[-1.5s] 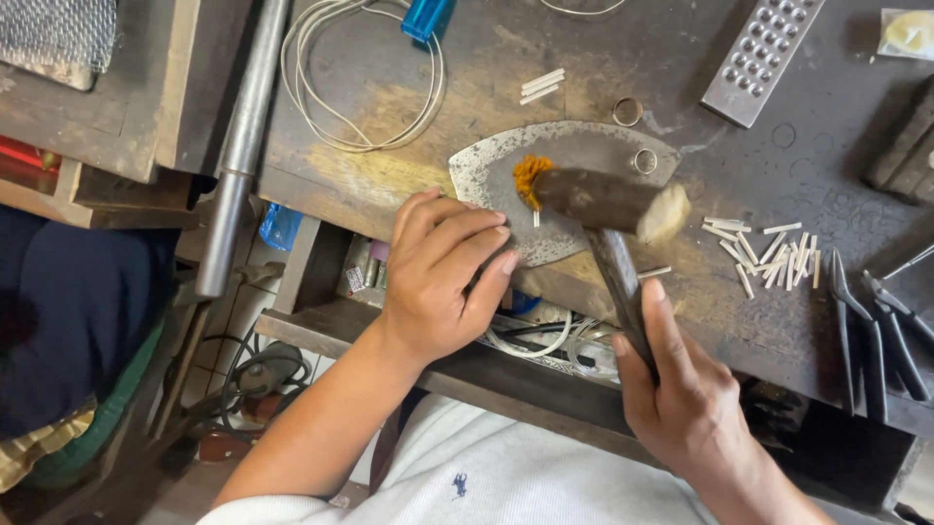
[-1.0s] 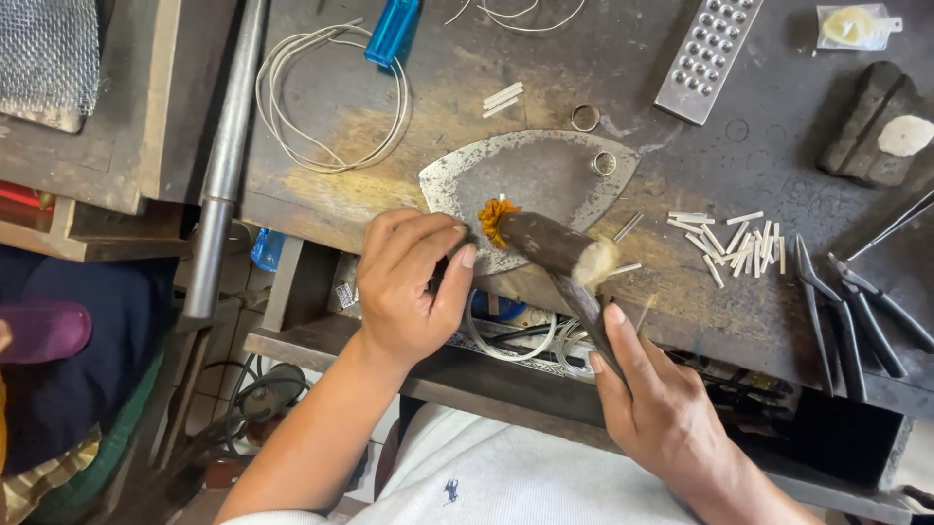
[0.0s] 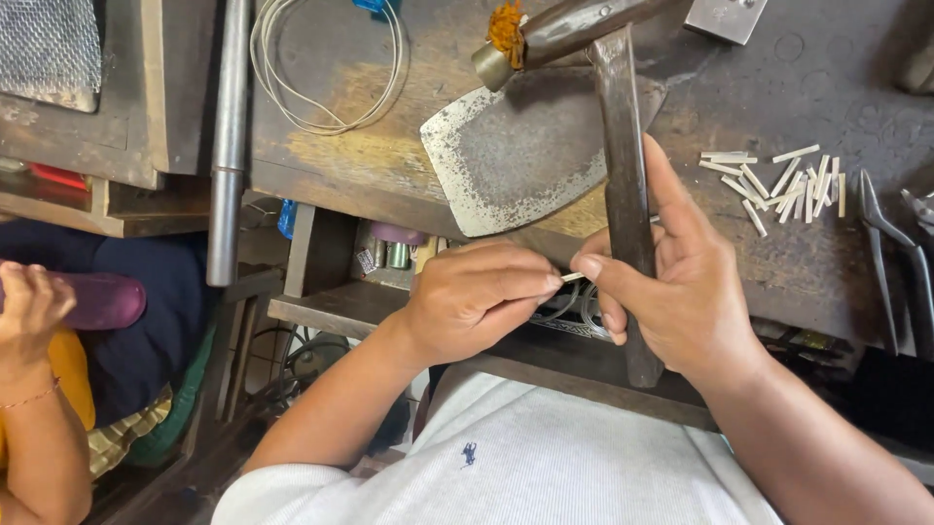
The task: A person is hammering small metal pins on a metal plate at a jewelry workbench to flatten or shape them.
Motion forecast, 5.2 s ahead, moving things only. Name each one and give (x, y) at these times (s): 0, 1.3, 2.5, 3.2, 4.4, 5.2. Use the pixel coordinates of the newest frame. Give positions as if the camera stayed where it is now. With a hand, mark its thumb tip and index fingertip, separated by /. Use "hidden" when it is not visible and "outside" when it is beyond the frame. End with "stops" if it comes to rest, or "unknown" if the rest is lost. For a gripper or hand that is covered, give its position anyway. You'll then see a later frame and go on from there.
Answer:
wooden-handled hammer with orange cloth: (616, 80) (628, 196) (522, 74) (601, 28) (589, 187) (598, 188)
small silver pin: (572, 276) (508, 166) hidden (538, 219) hidden hidden
left hand: (550, 286)/(556, 286) (488, 167)/(485, 186) (521, 216)/(515, 226) (520, 221)/(528, 228) (481, 168)/(463, 196) (478, 172)/(472, 189)
right hand: (583, 262)/(649, 131) (656, 308)/(694, 252) (539, 237)/(591, 159) (563, 216)/(658, 117) (633, 297)/(652, 233) (635, 312)/(662, 235)

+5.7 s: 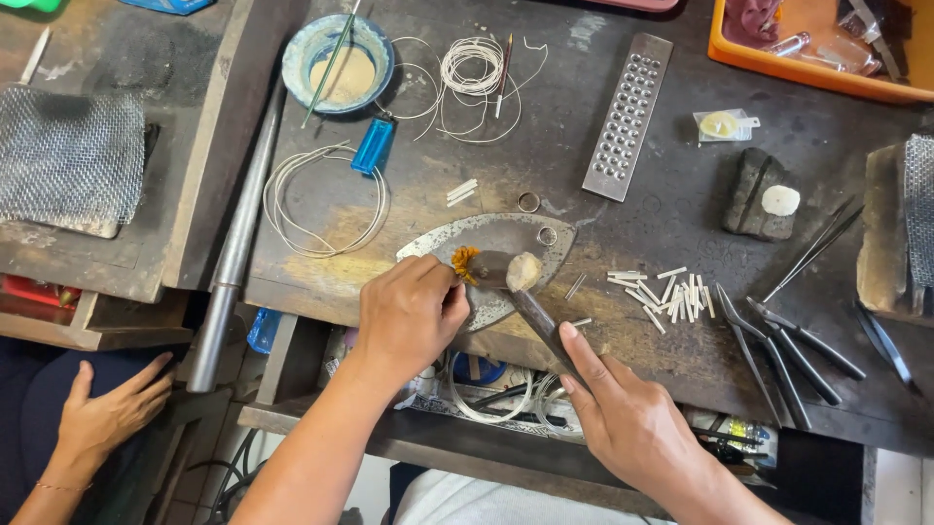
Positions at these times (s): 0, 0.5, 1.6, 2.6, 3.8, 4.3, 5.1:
wooden-handled hammer with orange cloth: (525, 302) (521, 301) (569, 285) (525, 283) (628, 242) hidden hidden
small silver pin: hidden hidden (467, 275) (467, 275) (464, 271) (477, 314) (471, 261)
left hand: (452, 285)/(436, 303) (452, 284)/(440, 300) (474, 294)/(458, 269) (424, 271)/(427, 267) (483, 316)/(460, 282) (473, 320)/(471, 324) (460, 282)/(468, 267)
right hand: (569, 392)/(570, 327) (569, 391)/(572, 327) (598, 390)/(616, 328) (560, 380)/(569, 320) (612, 354)/(644, 287) unknown

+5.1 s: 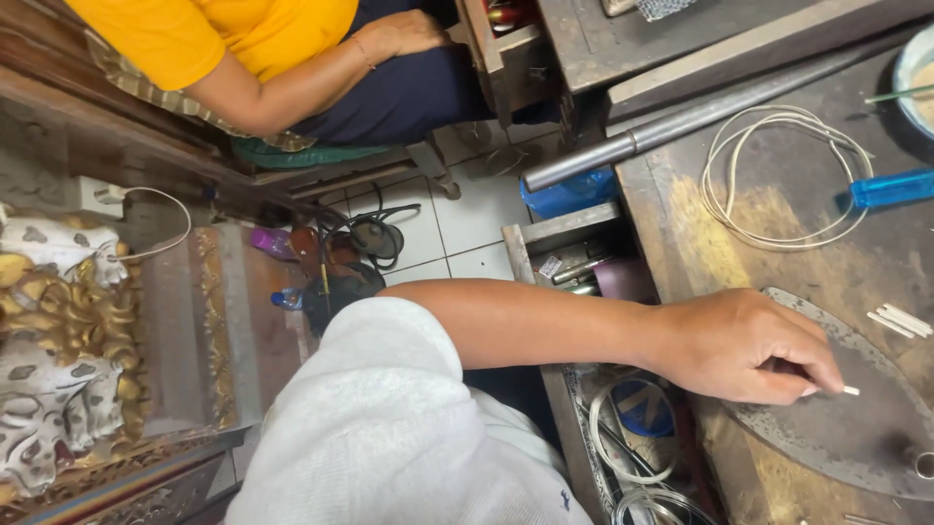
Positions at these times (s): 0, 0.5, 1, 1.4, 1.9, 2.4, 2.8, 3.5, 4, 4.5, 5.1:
wooden-handled hammer with orange cloth: hidden hidden outside outside outside outside outside outside outside (875, 498) (863, 495)
small silver pin: (846, 389) outside (896, 443) (858, 416) (843, 496) (823, 493) (815, 494) (827, 429) (813, 393) (824, 398) hidden
left hand: (808, 387)/(838, 391) (898, 445)/(933, 460) (789, 415)/(798, 421) (838, 403)/(858, 412) (831, 472)/(850, 481) (813, 475)/(826, 477) (788, 472)/(785, 475) (803, 411)/(782, 414) (795, 376)/(774, 379) (809, 372)/(773, 371) (811, 377)/(781, 374)

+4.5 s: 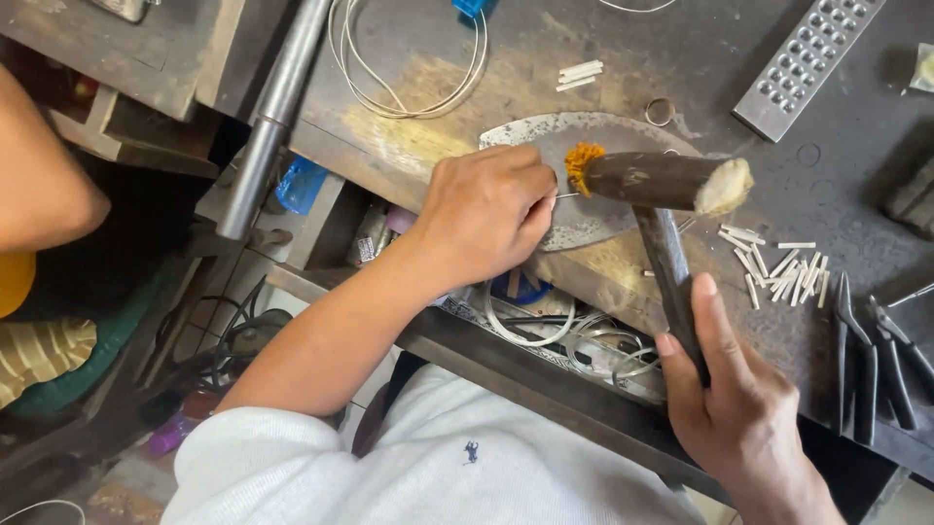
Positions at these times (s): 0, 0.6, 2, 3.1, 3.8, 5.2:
wooden-handled hammer with orange cloth: (657, 226) (651, 230) (623, 242) (706, 205) (695, 207) (864, 231)
small silver pin: (568, 194) hidden hidden (574, 191) (579, 176) (565, 234)
left hand: (541, 186)/(522, 209) (544, 189)/(527, 206) (510, 134)/(517, 142) (573, 194)/(574, 200) (580, 182)/(583, 180) (574, 238)/(567, 234)
right hand: (673, 342)/(717, 290) (668, 346)/(709, 290) (637, 337)/(667, 284) (678, 331)/(739, 266) (676, 331)/(733, 266) (770, 342)/(875, 288)

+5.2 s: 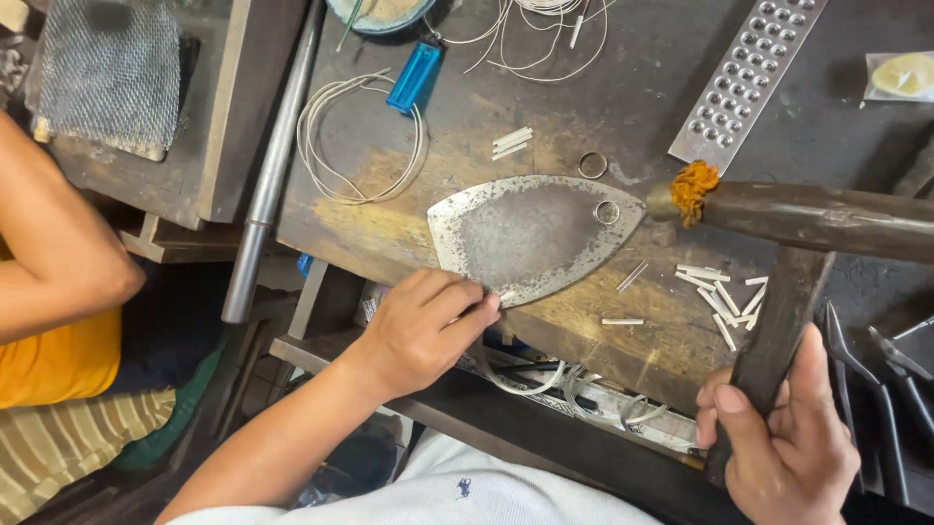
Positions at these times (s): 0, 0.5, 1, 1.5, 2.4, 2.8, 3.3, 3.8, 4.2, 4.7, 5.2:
wooden-handled hammer with orange cloth: (801, 273) (786, 280) (814, 273) (928, 258) (897, 244) (832, 251) (612, 306) (564, 315) (592, 313) (711, 252) (681, 235)
small silver pin: (505, 298) (523, 144) (516, 145) stops
small silver pin: hidden hidden hidden hidden hidden (503, 247) (492, 263) (492, 263) (492, 263) hidden hidden
left hand: (495, 307)/(488, 303) (522, 142)/(515, 142) (539, 132)/(536, 124) (711, 275)/(750, 268) (518, 233)/(531, 229) (489, 284)/(487, 256) (415, 257)/(424, 251) (408, 253)/(416, 248) (448, 271)/(454, 258) (509, 313)/(509, 257) (496, 308)/(502, 298)
right hand: (728, 394)/(814, 336) (735, 392)/(814, 326) (751, 384)/(842, 318) (820, 391)/(924, 326) (787, 378)/(877, 301) (732, 380)/(819, 322) (613, 408)/(648, 363) (590, 412)/(604, 362) (613, 411)/(646, 363) (667, 381)/(732, 307) (665, 379)/(721, 299)

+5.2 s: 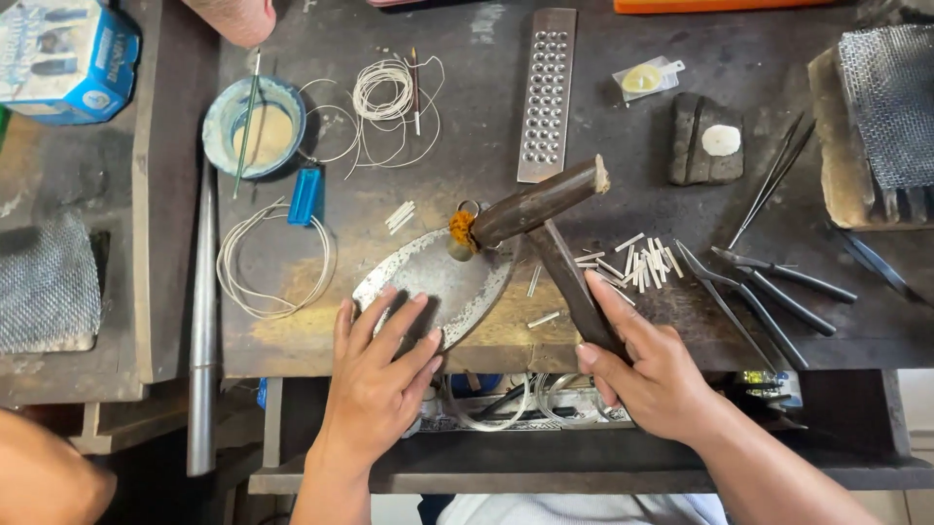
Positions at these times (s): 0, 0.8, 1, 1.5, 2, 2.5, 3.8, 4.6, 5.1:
wooden-handled hammer with orange cloth: (547, 241) (546, 255) (549, 254) (556, 242) (550, 264) (490, 296) (556, 241) (521, 303) (498, 318)
small silver pin: hidden (423, 330) (424, 325) (426, 314) (429, 304) (432, 305) (432, 305) (432, 305) hidden
left hand: (437, 355)/(437, 344) (422, 333)/(415, 316) (437, 341)/(428, 324) (441, 356)/(428, 341) (435, 355)/(419, 337) (375, 348)/(374, 343) (407, 320)/(396, 309) (368, 347)/(365, 337) (350, 346)/(354, 343)
right hand: (589, 353)/(595, 275) (592, 362)/(593, 285) (591, 360)/(594, 283) (590, 357)/(596, 279) (586, 372)/(595, 304) (545, 393)/(531, 338) (579, 345)/(568, 265) (567, 391)/(565, 340) (556, 403)/(545, 353)

